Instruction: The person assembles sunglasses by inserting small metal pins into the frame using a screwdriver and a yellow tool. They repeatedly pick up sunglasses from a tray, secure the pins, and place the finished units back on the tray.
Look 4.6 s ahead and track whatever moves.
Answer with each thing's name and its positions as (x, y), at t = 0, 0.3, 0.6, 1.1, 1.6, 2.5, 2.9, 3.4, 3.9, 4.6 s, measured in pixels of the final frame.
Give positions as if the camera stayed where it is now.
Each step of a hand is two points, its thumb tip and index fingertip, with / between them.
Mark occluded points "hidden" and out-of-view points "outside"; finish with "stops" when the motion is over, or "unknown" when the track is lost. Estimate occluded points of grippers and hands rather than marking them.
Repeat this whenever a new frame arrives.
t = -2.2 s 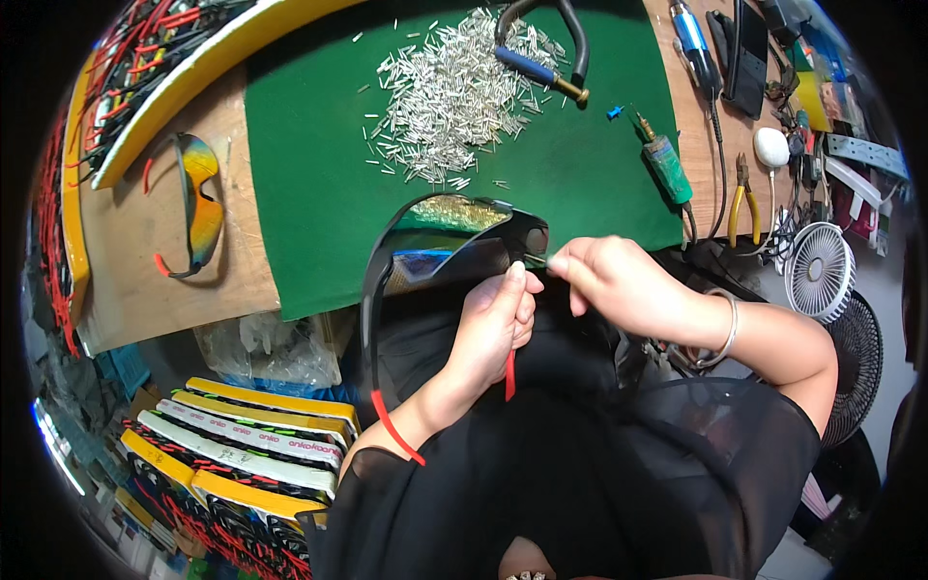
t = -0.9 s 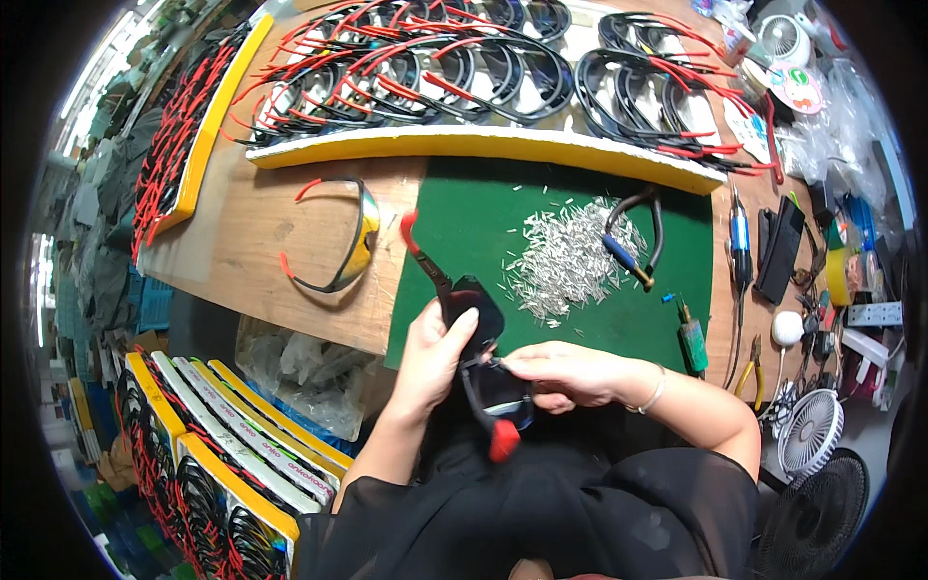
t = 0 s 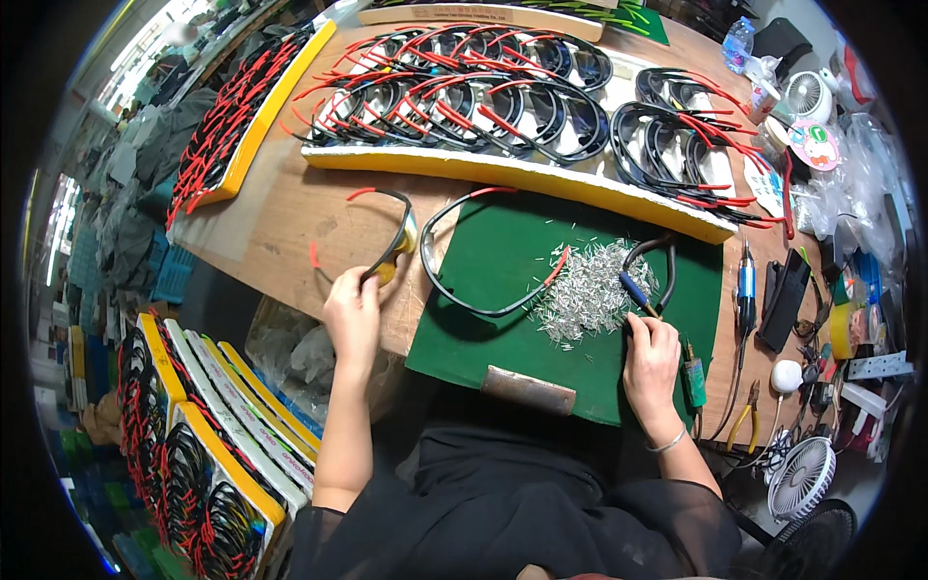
black sunglasses with red temple tips: (397, 244) (459, 354) (567, 413) (579, 410) (565, 463) (544, 459) (532, 465) (541, 473) stops
blue and brass screwdriver: (639, 325) (643, 330) (648, 337) (648, 337) (648, 337) (641, 332) (617, 407) stops
left hand: (371, 276)/(369, 272) (446, 362)/(442, 344) (523, 409)/(523, 391) (566, 377)/(550, 340) (593, 412)/(599, 395) (579, 422)/(582, 442) (574, 418)/(581, 438) (573, 419)/(588, 434) stops
right hand: (635, 342)/(635, 315) (636, 345)/(625, 321) (623, 377)/(605, 371) (594, 504)/(591, 491) (599, 394)/(602, 376) (641, 342)/(653, 334) (620, 420)/(611, 393) (608, 428)/(605, 419) stops

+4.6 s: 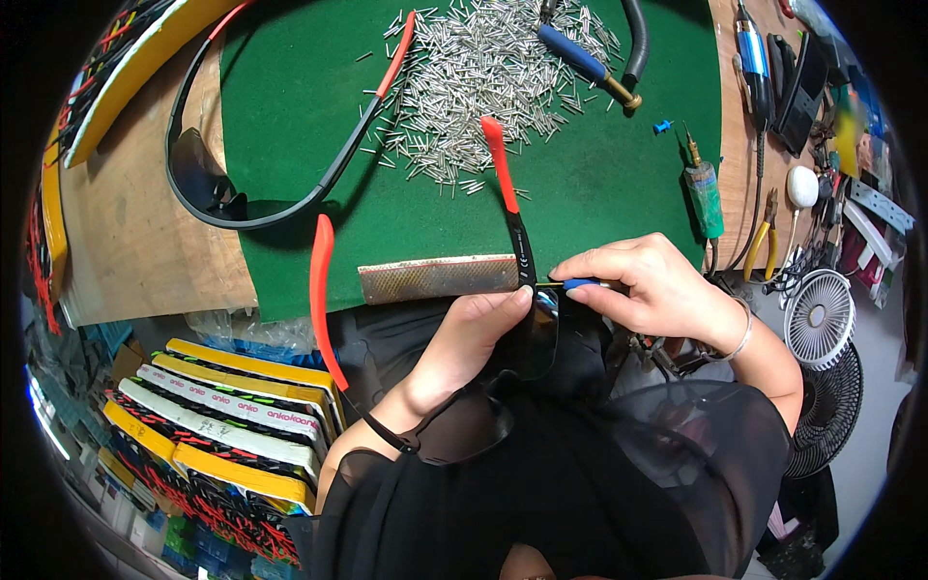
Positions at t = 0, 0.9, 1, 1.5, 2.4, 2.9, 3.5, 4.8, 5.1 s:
black sunglasses with red temple tips: (503, 380) (499, 383) (499, 384) (498, 384) (556, 305) (508, 308) (397, 180) (456, 228) (446, 230)
blue and brass screwdriver: (587, 284) (588, 295) (588, 296) (588, 303) (680, 263) (540, 573) (638, 298) (577, 296) (585, 291)
left hand: (521, 287)/(551, 298) (531, 298)/(552, 303) (532, 298)/(553, 302) (524, 299)/(547, 310) (538, 307)/(536, 260) (523, 291)/(543, 279) (499, 263)/(521, 285) (509, 255)/(535, 289) (509, 254)/(531, 282)
right hand: (579, 295)/(564, 278) (593, 316)/(587, 297) (588, 314)/(582, 295) (578, 323)/(586, 296) (611, 265)/(638, 237) (540, 476)/(542, 476) (602, 309)/(603, 278) (564, 303)/(573, 288) (566, 296)/(569, 279)

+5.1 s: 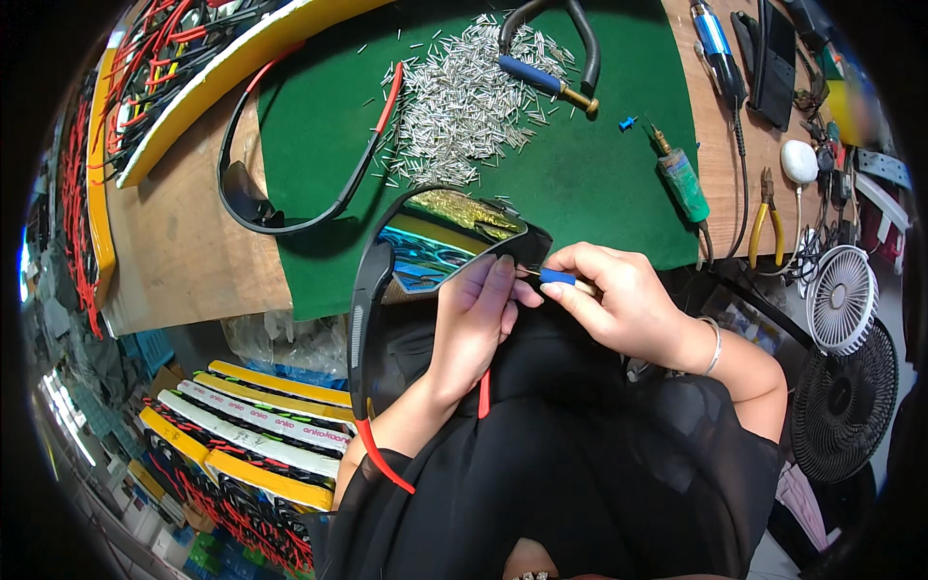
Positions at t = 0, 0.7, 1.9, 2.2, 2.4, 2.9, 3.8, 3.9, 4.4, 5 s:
black sunglasses with red temple tips: (447, 239) (453, 263) (460, 290) (466, 285) (450, 257) (388, 203) (433, 243) (422, 238) (403, 211) (412, 211)
blue and brass screwdriver: (566, 278) (567, 280) (548, 274) (571, 281) (565, 278) (559, 126) (565, 135) (565, 135) (581, 240) (544, 272)
left hand: (502, 256)/(525, 281) (521, 286)/(548, 299) (529, 285)/(542, 315) (529, 287)/(545, 318) (527, 285)/(544, 305) (477, 259)/(505, 261) (513, 281)/(536, 282) (510, 285)/(527, 285) (491, 275)/(512, 271) (496, 267)/(515, 267)
right hand: (554, 288)/(558, 275) (563, 291)/(570, 277) (575, 296)/(569, 283) (564, 298)/(573, 286) (564, 292)/(573, 271) (575, 165)/(564, 113) (529, 277)/(515, 236) (560, 244)/(547, 188) (597, 251)/(600, 238) (558, 279)/(561, 273)

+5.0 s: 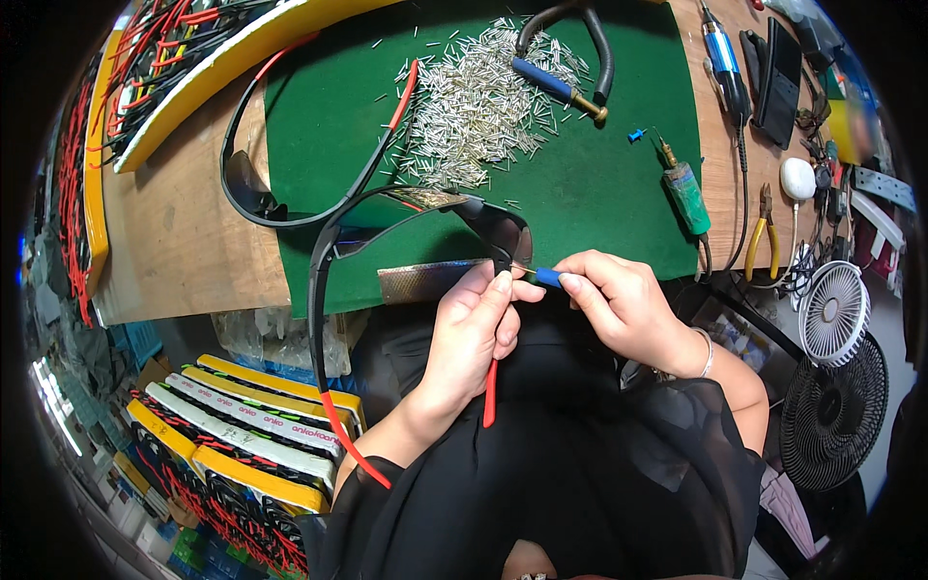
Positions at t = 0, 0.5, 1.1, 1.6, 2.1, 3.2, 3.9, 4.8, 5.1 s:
black sunglasses with red temple tips: (420, 210) (464, 255) (459, 303) (431, 258) (426, 252) (447, 261) (454, 259) (463, 261) (471, 258)
blue and brass screwdriver: (551, 277) (551, 273) (548, 281) (558, 280) (561, 279) (563, 282) (551, 280) (566, 282) (569, 284)
left hand: (502, 271)/(520, 271) (507, 271)/(522, 272) (484, 265)/(511, 278) (492, 254)/(516, 279) (494, 252)/(513, 277) (497, 254)/(511, 274) stops
right hand: (563, 284)/(566, 279) (554, 286)/(559, 300) (550, 292)/(547, 314) (546, 287)/(552, 270) (550, 287)/(561, 273) (553, 286)/(570, 269) (556, 289)/(571, 277) (556, 292)/(572, 262) (556, 295)/(572, 263)

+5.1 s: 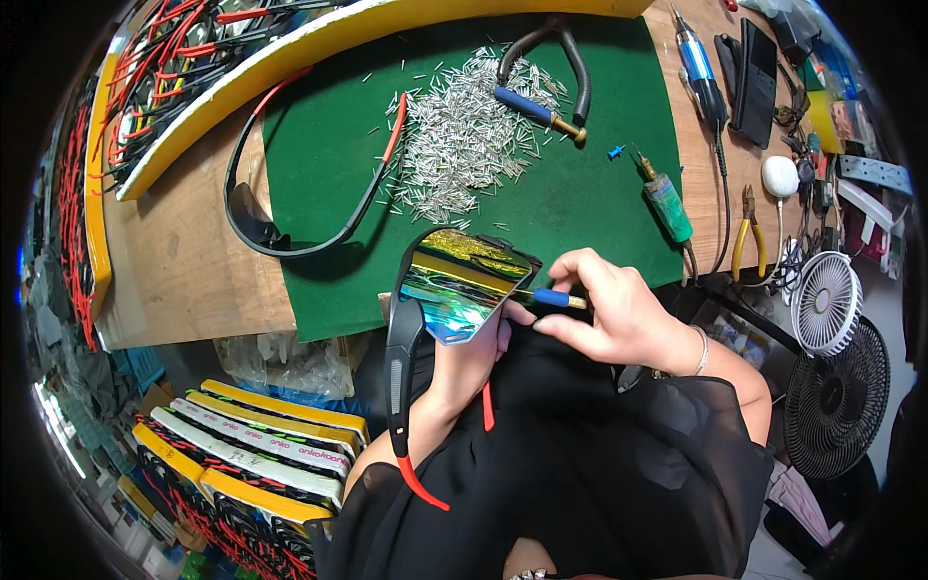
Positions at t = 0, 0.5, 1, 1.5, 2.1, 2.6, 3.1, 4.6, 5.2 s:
black sunglasses with red temple tips: (464, 280) (466, 282) (469, 281) (478, 283) (480, 285) (476, 284) (499, 308) (428, 296) (475, 336)
blue and brass screwdriver: (557, 299) (559, 300) (546, 297) (562, 300) (561, 304) (562, 305) (572, 319) (584, 182) (584, 182)
yellow-handled pliers: (750, 228) (750, 228) (750, 228) (750, 228) (750, 228) (750, 228) (750, 228) (760, 246) (573, 358)
left hand: (492, 276)/(509, 296) (493, 278)/(512, 296) (494, 277)/(513, 296) (495, 278)/(516, 296) (495, 278)/(517, 297) (499, 275)/(520, 295) (507, 293)/(525, 310) (494, 286)/(513, 304) (477, 301)/(497, 322)
right hand: (546, 310)/(560, 279) (552, 305)/(562, 295) (552, 310)/(563, 285) (555, 307)/(571, 293) (552, 316)/(562, 296) (552, 314)/(567, 296) (561, 336)/(574, 311) (748, 252)/(751, 262) (555, 364)/(550, 330)

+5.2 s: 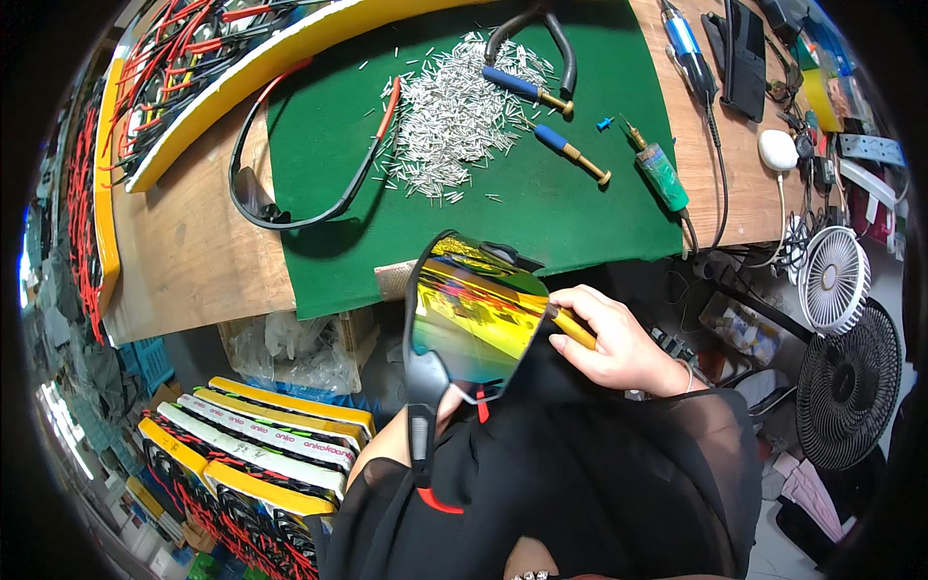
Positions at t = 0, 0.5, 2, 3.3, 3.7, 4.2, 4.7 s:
black sunglasses with red temple tips: (474, 312) (483, 309) (458, 293) (536, 276) (514, 307) (409, 304) (405, 290)
yellow-handled pliers: (571, 326) (573, 324) (749, 196) stops
green corded electric screwdriver: (660, 175) (660, 175) (660, 175) (660, 175) (660, 175) (651, 158) (523, 174)
left hand: (476, 276)/(496, 299) (481, 281)/(493, 317) (487, 272)/(510, 277) (513, 299)/(529, 309) (522, 287)/(531, 325) (468, 264)/(494, 277) (477, 269)/(505, 282)
right hand: (555, 338)/(549, 304) (554, 337)/(548, 299) (740, 198)/(763, 182) (547, 261)/(528, 235) (541, 282)/(526, 254) (638, 166)/(651, 138) (532, 207)/(526, 153)

